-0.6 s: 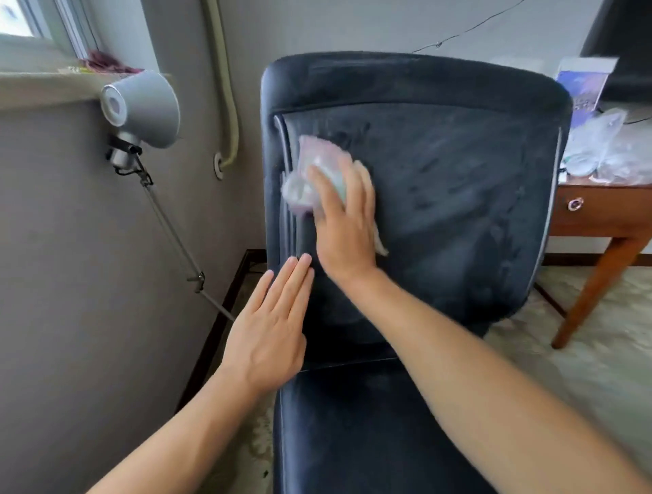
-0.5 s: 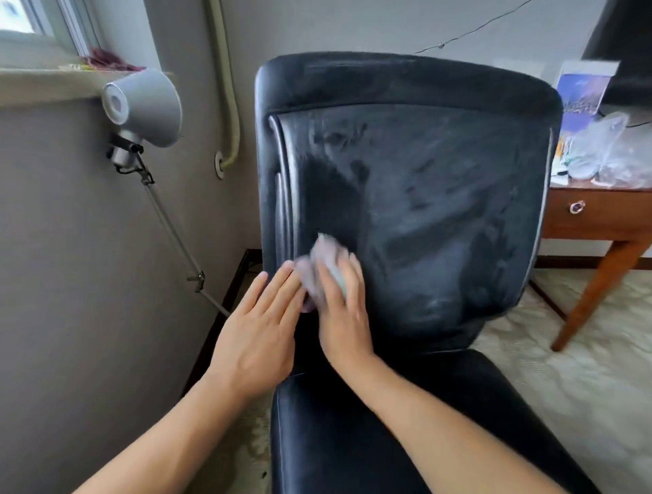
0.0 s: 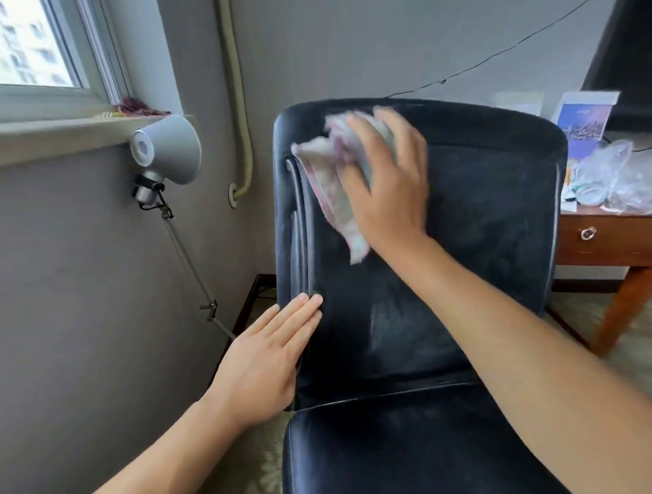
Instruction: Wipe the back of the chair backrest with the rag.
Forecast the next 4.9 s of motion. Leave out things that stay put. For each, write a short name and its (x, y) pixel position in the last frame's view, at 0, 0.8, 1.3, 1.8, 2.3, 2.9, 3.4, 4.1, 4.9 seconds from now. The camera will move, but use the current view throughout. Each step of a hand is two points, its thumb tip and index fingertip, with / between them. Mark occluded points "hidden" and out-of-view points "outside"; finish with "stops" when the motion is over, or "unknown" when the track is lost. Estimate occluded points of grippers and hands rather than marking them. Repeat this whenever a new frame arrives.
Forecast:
pale pink and green rag: (341, 168) (352, 128) (410, 357) (391, 304) (439, 130) (473, 325) (460, 345) (517, 239) (389, 135)
left hand: (286, 361)/(317, 315) (336, 243)/(321, 191) (369, 224)/(353, 168) (372, 225)/(367, 175) (396, 233)/(392, 180) (399, 237)/(400, 187) (400, 236)/(399, 187) (399, 236)/(397, 187) (306, 347)/(321, 292)
right hand: (355, 158)/(354, 124) (359, 130)/(351, 103) (406, 355)/(392, 331) (394, 314)/(388, 290) (470, 128)/(462, 96) (486, 283)/(465, 279) (451, 385)/(464, 341) (511, 246)/(533, 223) (401, 85)/(411, 101)

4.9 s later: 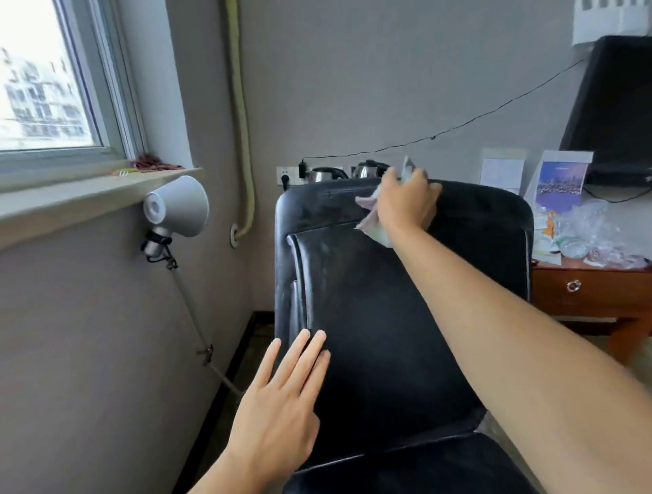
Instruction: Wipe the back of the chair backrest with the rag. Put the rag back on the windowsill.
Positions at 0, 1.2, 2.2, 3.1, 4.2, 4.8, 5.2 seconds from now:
pale pink and green rag: (381, 209) (279, 290) (312, 343) outside outside (224, 211) outside
left hand: (301, 414)/(317, 356) (224, 489)/(244, 480) outside outside outside/(425, 470) (224, 206)/(218, 209) outside
right hand: (392, 170)/(401, 180) (288, 306)/(286, 283) (316, 358)/(308, 334) outside outside (248, 142)/(234, 168) outside

